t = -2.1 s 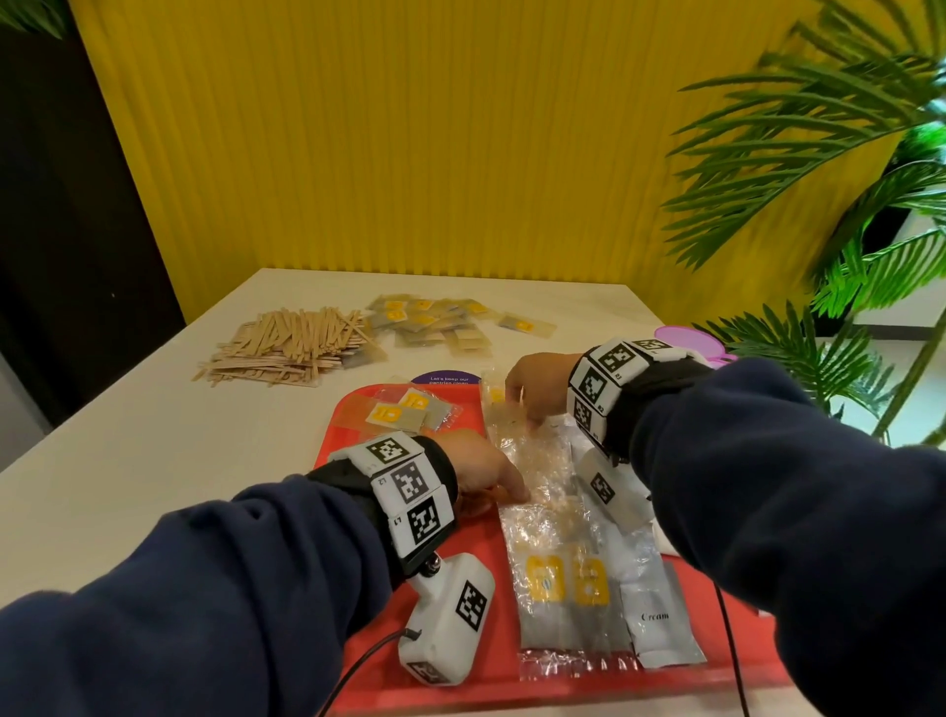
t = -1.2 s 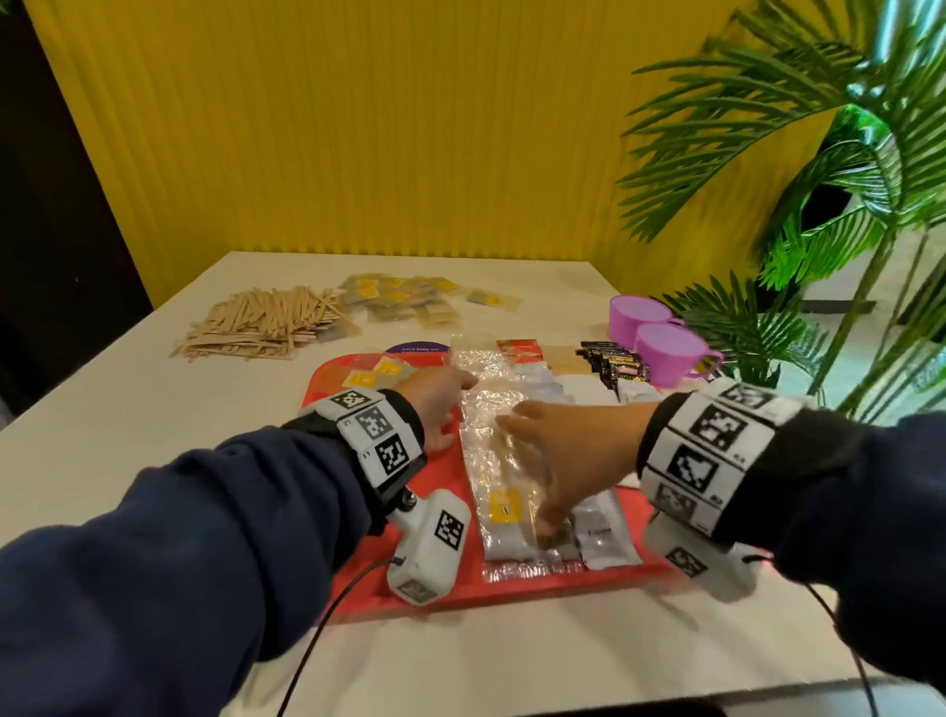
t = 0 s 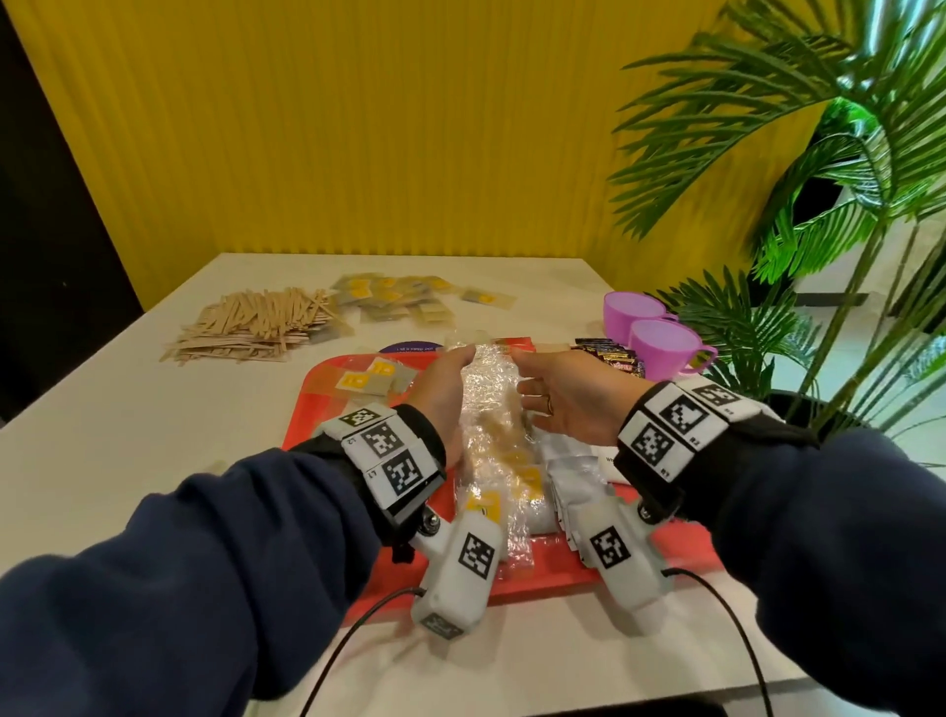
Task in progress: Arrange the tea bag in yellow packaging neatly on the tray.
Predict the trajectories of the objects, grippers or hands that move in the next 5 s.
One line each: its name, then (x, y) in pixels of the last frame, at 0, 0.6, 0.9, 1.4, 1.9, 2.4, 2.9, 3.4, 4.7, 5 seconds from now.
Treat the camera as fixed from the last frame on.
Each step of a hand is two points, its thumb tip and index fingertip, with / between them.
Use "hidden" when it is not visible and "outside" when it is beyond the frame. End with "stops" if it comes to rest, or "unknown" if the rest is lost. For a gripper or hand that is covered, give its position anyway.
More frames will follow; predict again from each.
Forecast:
left hand: (489, 339)/(469, 361) (487, 386)/(466, 401) (489, 397)/(462, 411) (459, 358)/(437, 377) (478, 328)/(482, 364) (468, 315)/(463, 348) (452, 313)/(472, 342) (454, 322)/(466, 337) (449, 313)/(442, 336) (466, 318)/(494, 348)
right hand: (499, 356)/(510, 372) (532, 376)/(523, 411) (525, 395)/(532, 430) (533, 340)/(537, 374) (511, 322)/(509, 360) (502, 299)/(494, 349) (486, 287)/(488, 336) (481, 285)/(489, 327) (496, 281)/(501, 338) (482, 304)/(487, 349)

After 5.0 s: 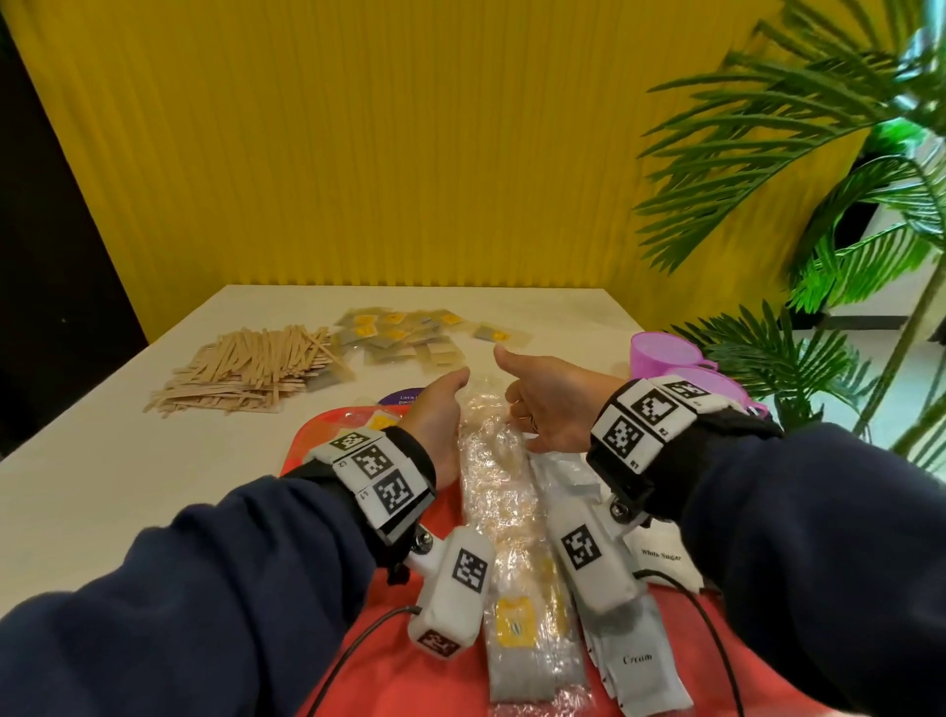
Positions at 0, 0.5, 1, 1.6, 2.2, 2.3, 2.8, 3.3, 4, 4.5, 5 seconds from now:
row of overlapping yellow-label tea bags: (510, 529) (508, 528) (507, 525) (508, 522) (506, 531) (506, 541) (510, 529) (511, 531) (517, 556) (443, 468) (443, 468)
left hand: (475, 373)/(507, 407) (470, 369)/(499, 402) (450, 365)/(437, 399) (464, 350)/(462, 378) (464, 397)/(490, 418) (471, 415)/(484, 441) (506, 444)/(486, 452) (493, 449)/(480, 455) (517, 482)/(505, 479) (410, 466)/(403, 452) (296, 573)/(290, 518)
right hand: (494, 356)/(500, 403) (494, 354)/(492, 402) (526, 344)/(534, 401) (501, 333)/(518, 386) (532, 347)/(532, 409) (537, 364)/(529, 427) (538, 411)/(542, 466) (622, 452)/(620, 491) (617, 497)/(616, 534) (556, 488)/(555, 488) (362, 524)/(390, 528)

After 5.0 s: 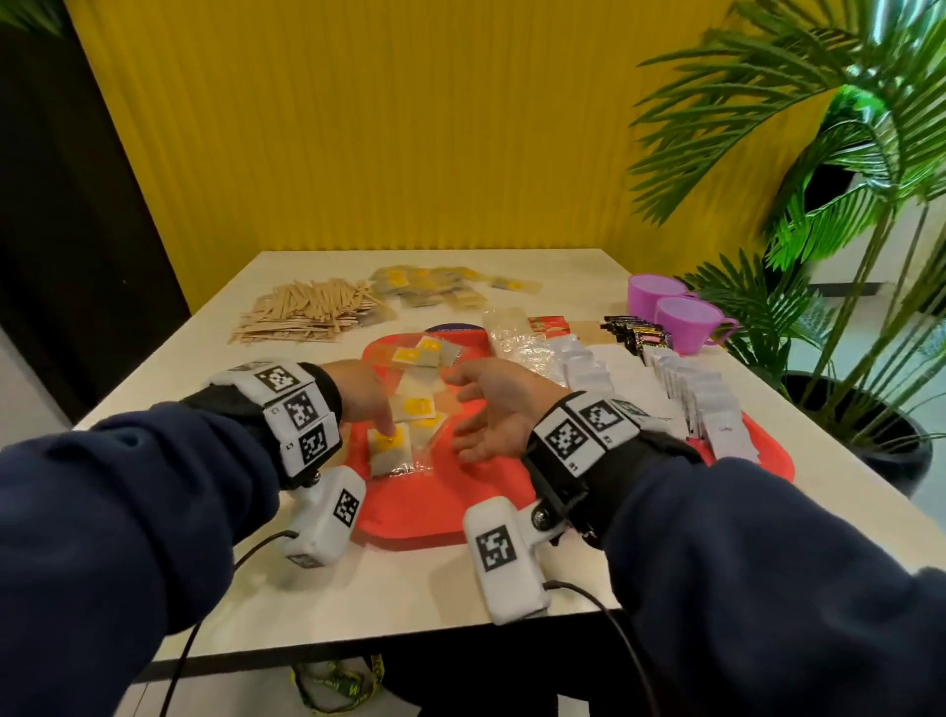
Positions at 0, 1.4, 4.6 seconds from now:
small bunch of yellow-label tea bags: (389, 448) (382, 386) (535, 328)
left hand: (393, 430)/(376, 401) (309, 474)/(320, 469) (436, 418)/(406, 403)
right hand: (442, 388)/(454, 406) (428, 369)/(434, 371) (524, 332)/(531, 320)

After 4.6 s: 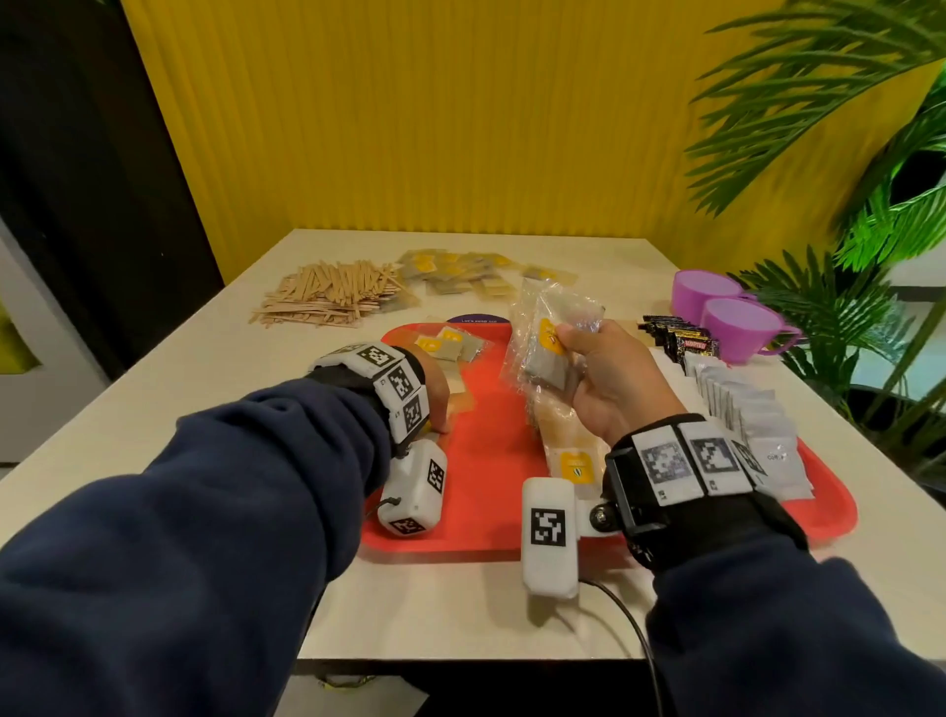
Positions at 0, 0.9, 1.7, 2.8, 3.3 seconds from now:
small bunch of yellow-label tea bags: (550, 343) (517, 348) (568, 319) (557, 336) (550, 335)
yellow-label tea bag in clear wrapper: (433, 346) (433, 346) (433, 346) (438, 366) (431, 371)
left hand: (448, 418)/(420, 399) (508, 313)/(508, 321) (445, 424)/(469, 363) (419, 362)/(403, 361) (434, 372)/(396, 366)
right hand: (549, 332)/(557, 320) (519, 329)/(524, 322) (570, 305)/(578, 294) (560, 317)/(560, 302) (552, 321)/(556, 304)

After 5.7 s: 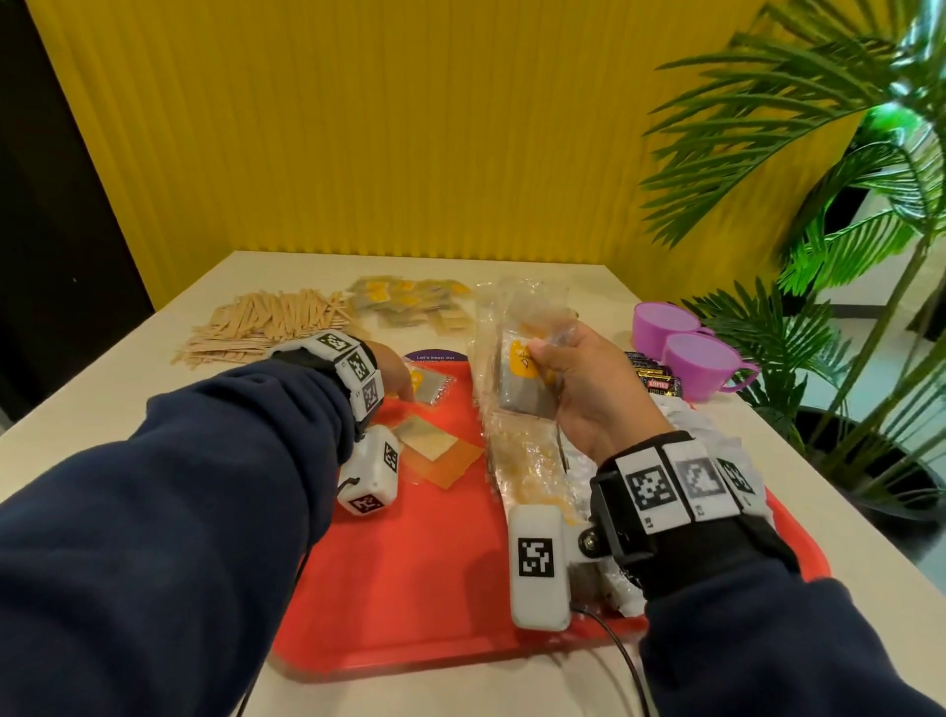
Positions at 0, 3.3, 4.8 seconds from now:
small bunch of yellow-label tea bags: (525, 365) (551, 428) (391, 491)
left hand: (412, 391)/(393, 391) (426, 435)/(410, 448) (404, 454)/(422, 424)
right hand: (522, 341)/(520, 314) (558, 405)/(558, 371) (409, 488)/(372, 451)

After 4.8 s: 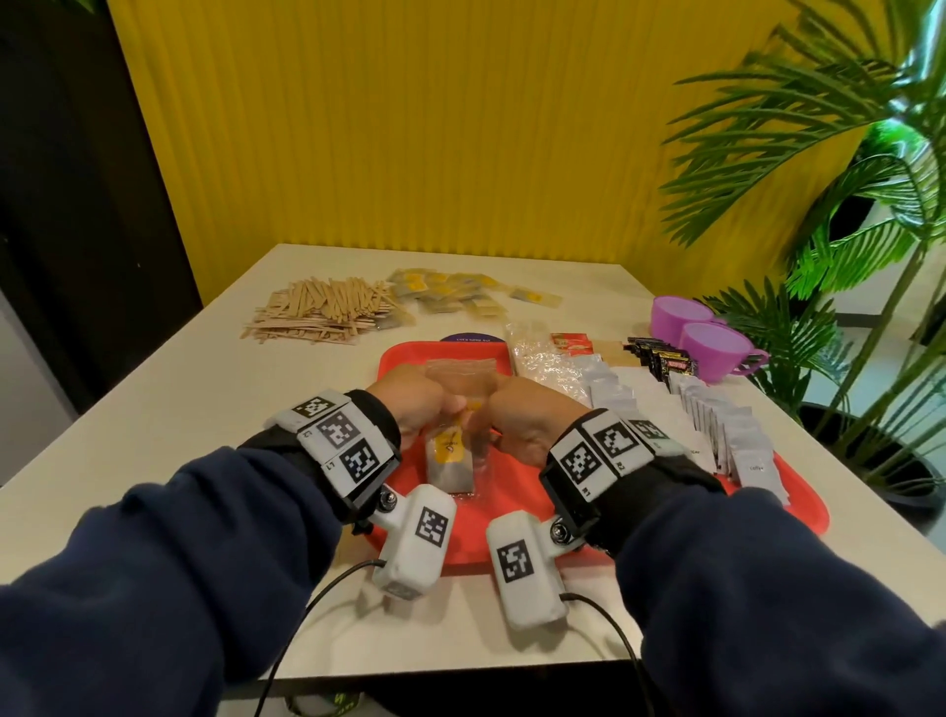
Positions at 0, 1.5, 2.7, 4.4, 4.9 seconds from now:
small bunch of yellow-label tea bags: (452, 441) (460, 358) (473, 340) (490, 398) (494, 390)
left hand: (463, 410)/(477, 387) (475, 317)/(469, 337) (487, 346)/(489, 349) (482, 360)/(474, 360) (485, 342)/(485, 343)
right hand: (469, 438)/(437, 406) (446, 417)/(460, 404) (501, 314)/(507, 300) (519, 320)/(515, 322) (499, 322)/(497, 310)

